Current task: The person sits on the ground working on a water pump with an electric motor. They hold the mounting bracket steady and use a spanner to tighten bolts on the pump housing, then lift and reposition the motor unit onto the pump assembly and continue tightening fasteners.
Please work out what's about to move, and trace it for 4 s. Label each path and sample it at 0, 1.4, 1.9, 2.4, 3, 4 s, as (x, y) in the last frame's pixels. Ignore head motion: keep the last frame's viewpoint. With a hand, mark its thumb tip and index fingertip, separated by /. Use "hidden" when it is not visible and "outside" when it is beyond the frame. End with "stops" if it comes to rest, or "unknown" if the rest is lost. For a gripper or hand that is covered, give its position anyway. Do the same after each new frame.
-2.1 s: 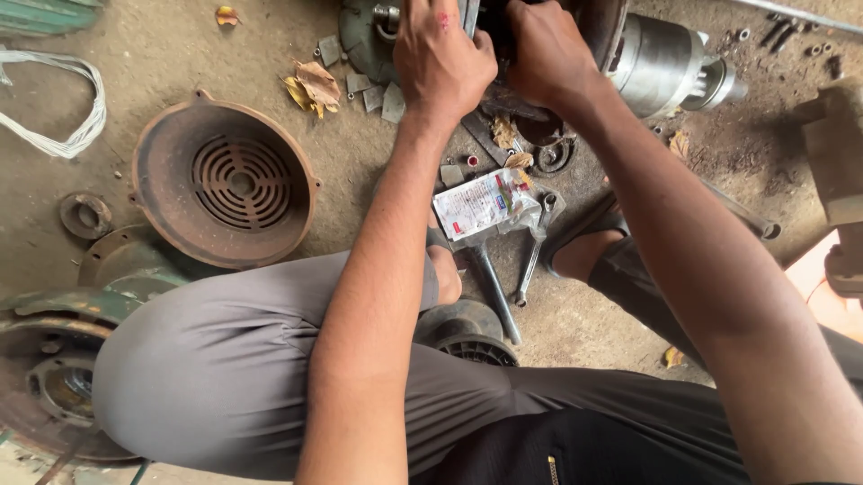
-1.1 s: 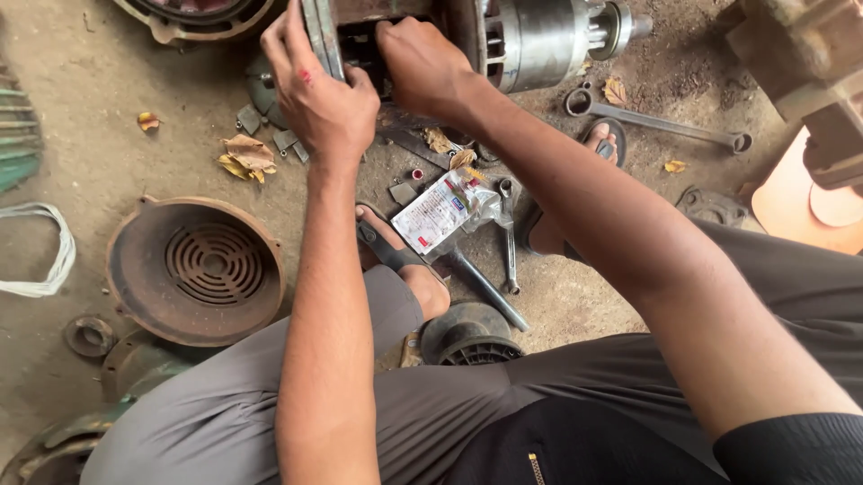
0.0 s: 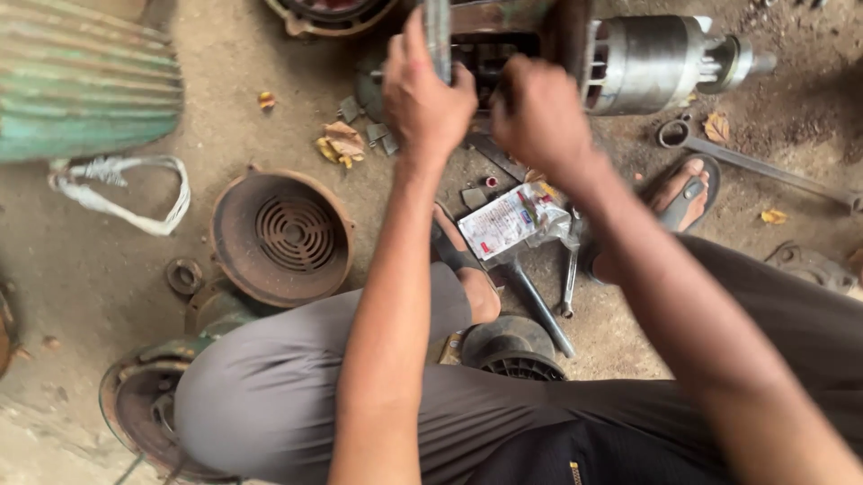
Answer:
small steel hex nut: hidden hidden (531, 127) hidden hidden (535, 62)
right hand: (498, 106)/(510, 91) (513, 88)/(503, 68) (535, 134)/(529, 116) (455, 150)/(481, 90) (428, 146)/(431, 118) (527, 78)/(526, 53)

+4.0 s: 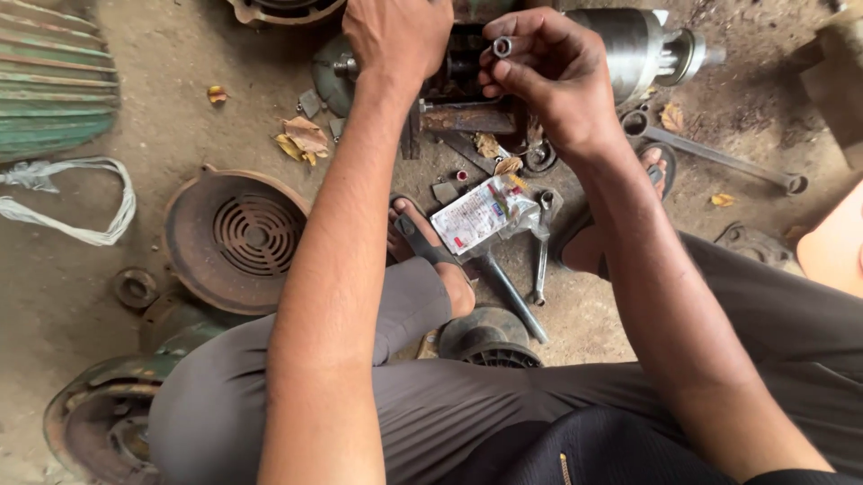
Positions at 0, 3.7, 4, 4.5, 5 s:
left hand: outside (442, 72)/(409, 52) (441, 76)/(400, 39) (433, 76)/(389, 23) (430, 81)/(386, 24)

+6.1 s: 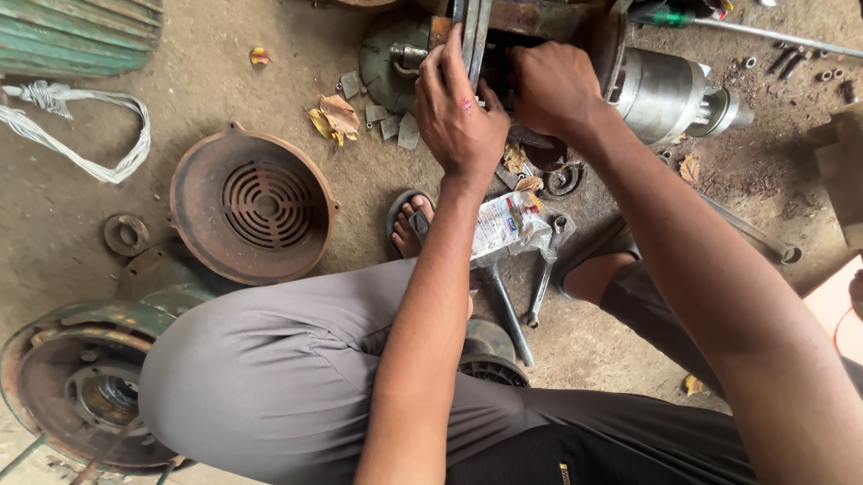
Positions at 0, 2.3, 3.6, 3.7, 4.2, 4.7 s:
left hand: (480, 84)/(452, 27) (470, 84)/(447, 60) (470, 82)/(447, 24) stops

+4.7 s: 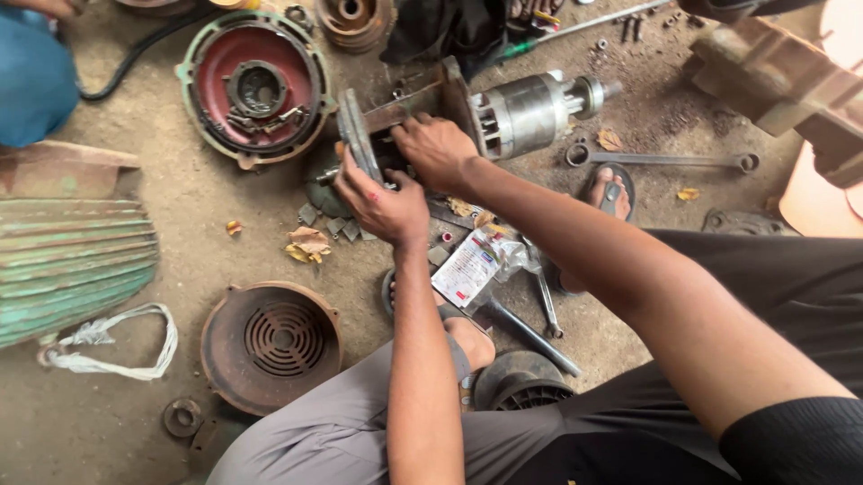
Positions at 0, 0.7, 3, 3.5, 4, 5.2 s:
steel double-ended ring spanner: (543, 288) (543, 288) (539, 288) (567, 253) (517, 235) (446, 146)
right hand: (411, 167)/(410, 139) (400, 169)/(413, 156) (531, 271)/(543, 264) (574, 228)/(566, 195) (527, 188)/(510, 169) (475, 92)/(444, 120)

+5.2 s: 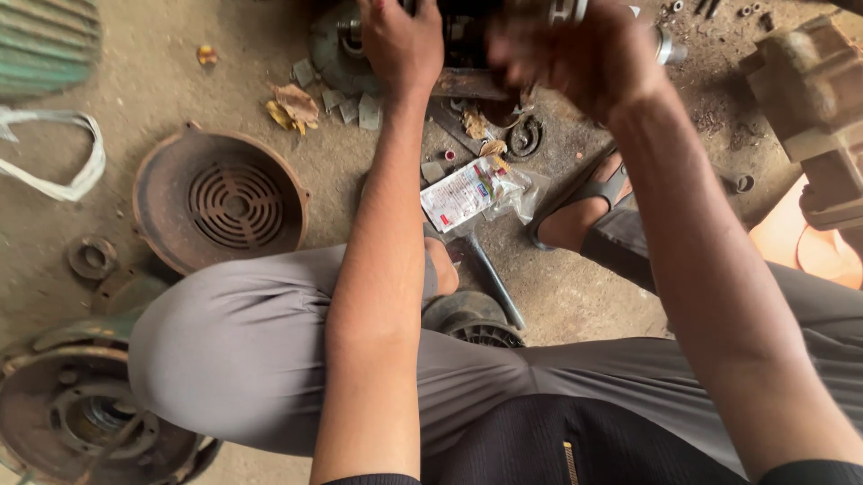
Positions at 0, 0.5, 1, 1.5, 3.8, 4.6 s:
steel double-ended ring spanner: (564, 11) outside outside outside hidden (505, 94)
left hand: outside outside outside (483, 4)/outside (420, 52)/outside (423, 46)/outside

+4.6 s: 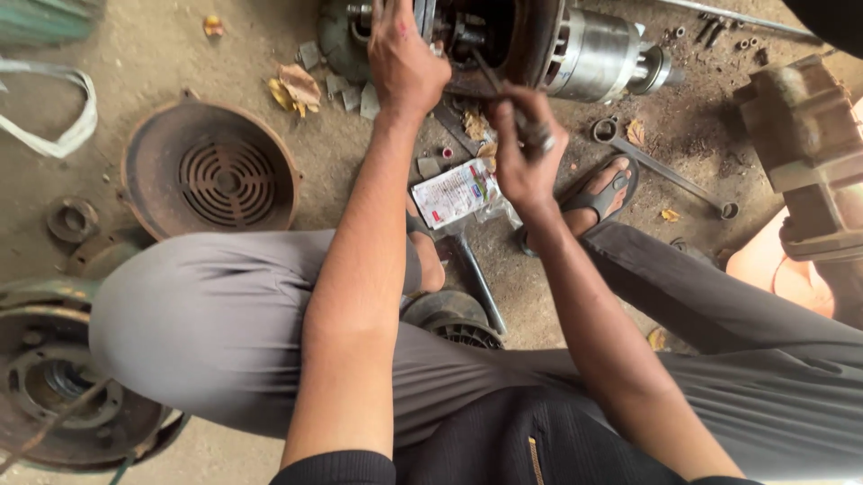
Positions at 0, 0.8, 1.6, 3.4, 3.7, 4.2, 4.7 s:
steel double-ended ring spanner: (504, 97) (506, 87) (483, 106) hidden (499, 85) hidden hidden
right hand: (502, 99)/(500, 93) (496, 103)/(499, 117) (470, 149)/(473, 148) outside (502, 110)/(508, 132) unknown

